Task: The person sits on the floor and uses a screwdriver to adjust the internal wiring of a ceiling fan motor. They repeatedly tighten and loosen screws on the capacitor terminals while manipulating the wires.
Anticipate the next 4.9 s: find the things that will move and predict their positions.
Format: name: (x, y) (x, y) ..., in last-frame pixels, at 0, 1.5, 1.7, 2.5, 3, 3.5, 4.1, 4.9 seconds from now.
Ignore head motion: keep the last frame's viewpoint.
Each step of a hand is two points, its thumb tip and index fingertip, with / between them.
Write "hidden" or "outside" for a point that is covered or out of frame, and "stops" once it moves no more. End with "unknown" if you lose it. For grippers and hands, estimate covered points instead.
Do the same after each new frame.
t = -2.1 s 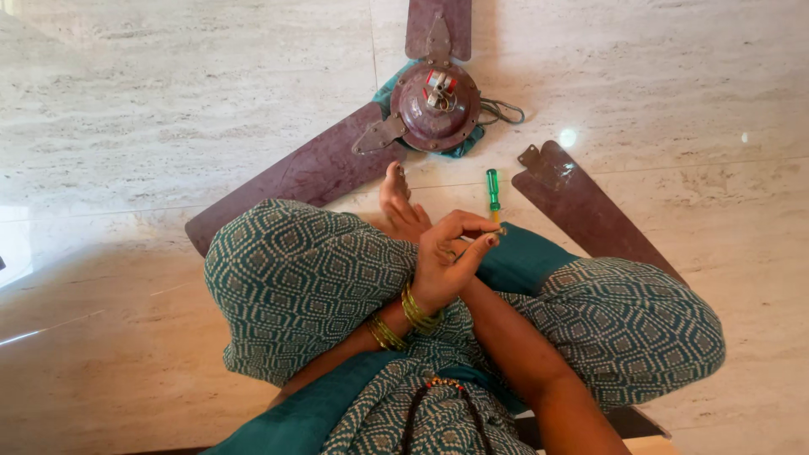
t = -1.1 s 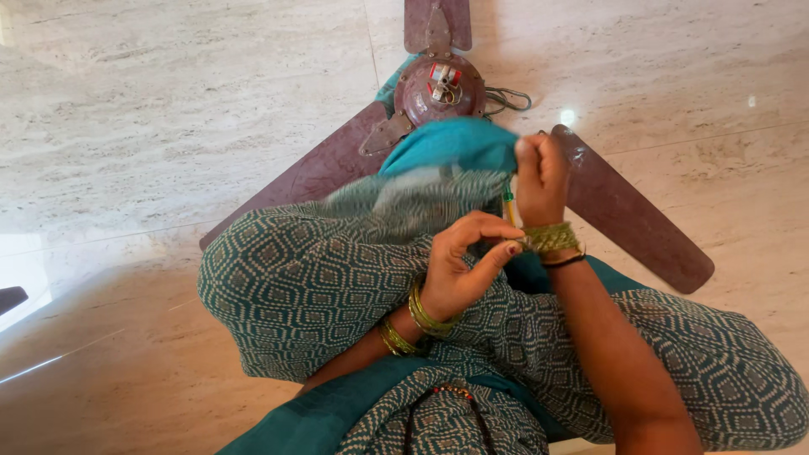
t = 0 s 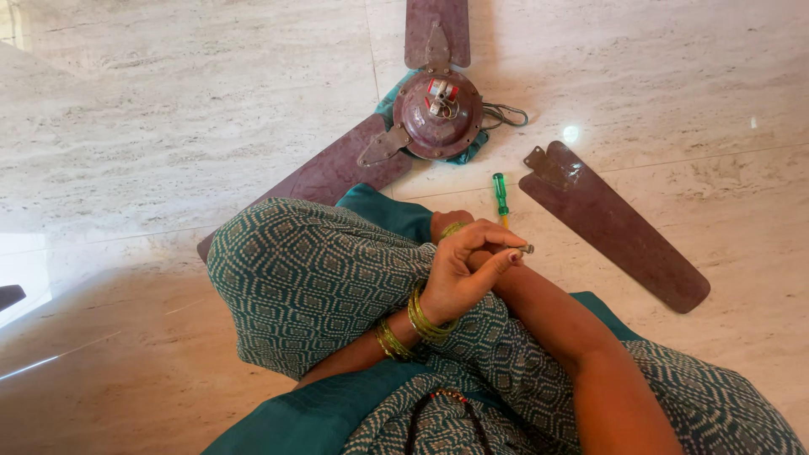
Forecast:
green and yellow screwdriver: (503, 211) (503, 211) (503, 211) (503, 211) (503, 211) (507, 208) (488, 179) (501, 113)
small metal screw: (527, 249) (457, 71) (469, 64) (464, 93) (475, 67) hidden hidden hidden
left hand: (514, 255)/(521, 244) (454, 79)/(456, 74) (458, 76)/(460, 69) (461, 102)/(458, 96) (471, 77)/(473, 75) (438, 66)/(442, 70) (426, 65)/(438, 74) (424, 62)/(438, 68)
right hand: (429, 250)/(427, 227) (477, 202)/(475, 200) (445, 185)/(441, 180) (472, 93)/(466, 91) (522, 129)/(529, 121) (489, 185)/(510, 171) (478, 151)/(491, 137) (506, 92)/(516, 78)

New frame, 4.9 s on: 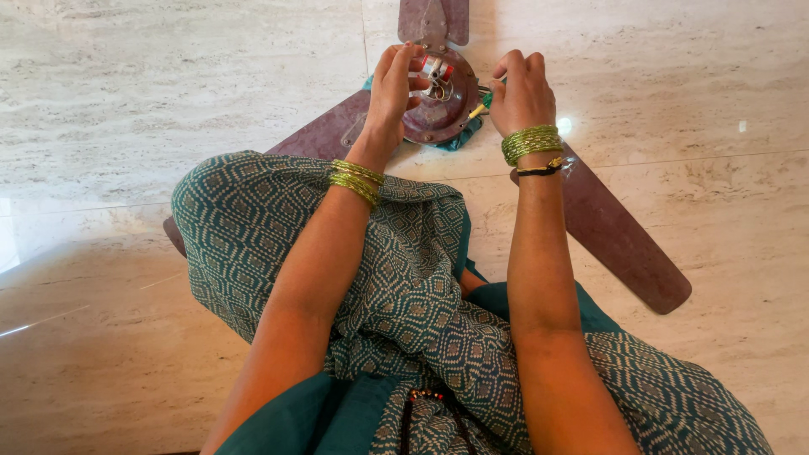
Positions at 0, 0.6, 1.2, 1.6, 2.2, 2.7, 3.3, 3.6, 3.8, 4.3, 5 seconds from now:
green and yellow screwdriver: (483, 105) (481, 113) (468, 215) (471, 208) stops
brown fan blade: (608, 225) (608, 225) (608, 225) (611, 239) (612, 238) (542, 231) (541, 208) (541, 203) (557, 209) stops
small metal screw: hidden hidden hidden hidden hidden hidden hidden hidden hidden (445, 78) (485, 113)
left hand: (407, 47)/(423, 55) (399, 67)/(409, 49) (397, 57)/(403, 51) (398, 57)/(404, 51) (399, 45)/(407, 39) (399, 46)/(407, 40) (394, 51)/(402, 46) (385, 55)/(396, 47) (414, 73)/(428, 56) (451, 88)/(458, 60) (452, 73)/(458, 68)
right hand: (493, 84)/(503, 70) (476, 100)/(492, 75) (450, 192)/(458, 179) (524, 188)/(558, 140) (528, 207)/(569, 151) (531, 169)/(533, 169) (520, 132)/(522, 128) (520, 125)/(525, 118) (513, 93)/(513, 85) (458, 89)/(446, 78) (485, 113)/(486, 110)

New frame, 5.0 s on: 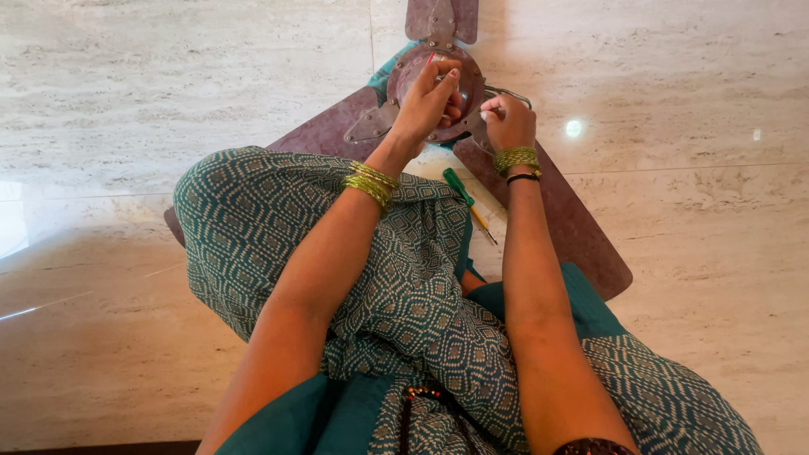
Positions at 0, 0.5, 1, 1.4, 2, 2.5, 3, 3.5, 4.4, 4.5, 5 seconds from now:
brown fan blade: (554, 209) (554, 209) (561, 208) (570, 210) (575, 207) (575, 200) stops
left hand: (453, 72)/(460, 67) (485, 109)/(493, 102) (469, 145)/(464, 148) (473, 146)/(474, 148) (475, 155)/(477, 156) (474, 147)/(476, 149) stops

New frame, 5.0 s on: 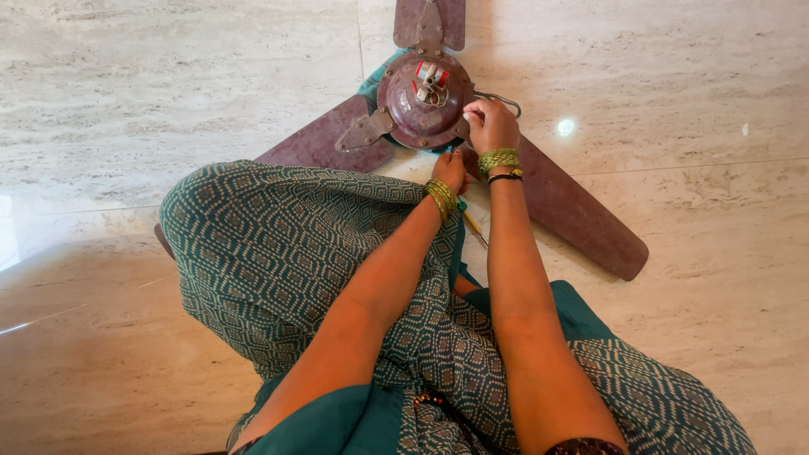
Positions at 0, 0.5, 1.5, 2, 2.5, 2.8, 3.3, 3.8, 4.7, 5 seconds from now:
small metal screw: hidden hidden hidden (437, 114) (463, 131) (458, 130) stops
left hand: (457, 147)/(463, 156) (446, 139)/(463, 158) (427, 109)/(445, 109) (409, 83)/(435, 83) (439, 141)/(437, 140) (455, 151)/(452, 150) (458, 154)/(453, 150) stops
right hand: (468, 113)/(470, 111) (476, 108)/(479, 107) (474, 98)/(472, 94) (444, 109)/(445, 105) (468, 130)/(466, 125) (459, 130)/(462, 125) (457, 127)/(459, 125) (455, 128)/(464, 127) stops

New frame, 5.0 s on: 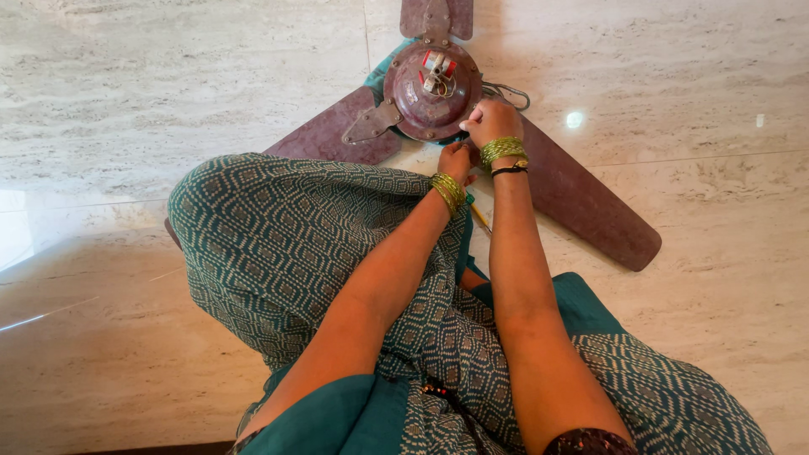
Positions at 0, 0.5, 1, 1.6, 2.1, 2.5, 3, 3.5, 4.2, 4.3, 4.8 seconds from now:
green and yellow screwdriver: (474, 207) (474, 207) (474, 207) (474, 207) (474, 207) (474, 207) (474, 207) (474, 207) (474, 207) (480, 193) (513, 108)
brown fan blade: (569, 190) (570, 187) (570, 191) (569, 189) (568, 186) (538, 192) stops
left hand: (465, 144)/(465, 142) (461, 146)/(463, 142) (462, 147)/(464, 143) (462, 145)/(465, 143) (467, 144)/(455, 143) (444, 88)/(432, 69) (416, 88)/(421, 78) (418, 79)/(426, 68) (406, 74)/(413, 65) stops
right hand: (463, 125)/(474, 123) (463, 120)/(470, 120) (482, 103)/(488, 104) (471, 102)/(483, 105) (470, 105)/(485, 103) (450, 126)/(454, 125) (401, 206)/(417, 207) (398, 184)/(410, 180) (424, 189)/(428, 180) (423, 186)/(427, 176) (519, 88)/(521, 79)

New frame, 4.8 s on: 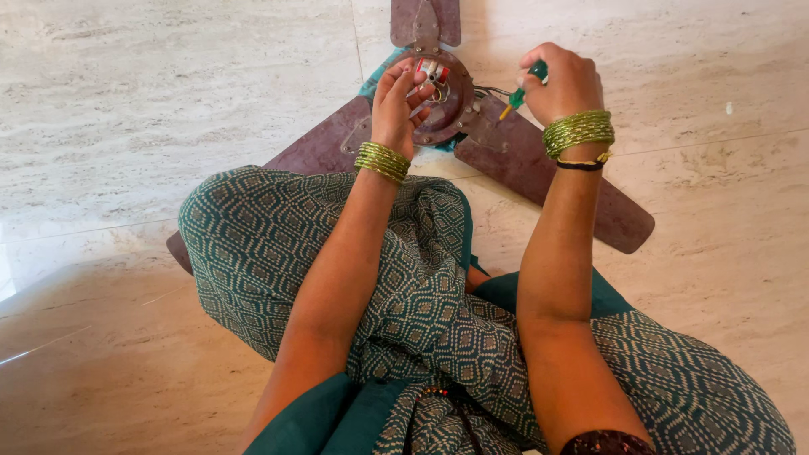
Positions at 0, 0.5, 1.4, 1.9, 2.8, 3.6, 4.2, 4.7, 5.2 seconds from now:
green and yellow screwdriver: (516, 100) (511, 80) (505, 82) stops
left hand: (407, 71)/(411, 63) (401, 72)/(404, 65) (384, 71)/(384, 66) (386, 70)/(387, 64) stops
right hand: (519, 80)/(521, 71) (514, 60)/(529, 54) (506, 59)/(526, 54) (504, 69)/(518, 49) (500, 70)/(524, 53) (501, 68)/(526, 53) (502, 65)/(527, 52) (499, 65)/(524, 51) (495, 65)/(515, 51)

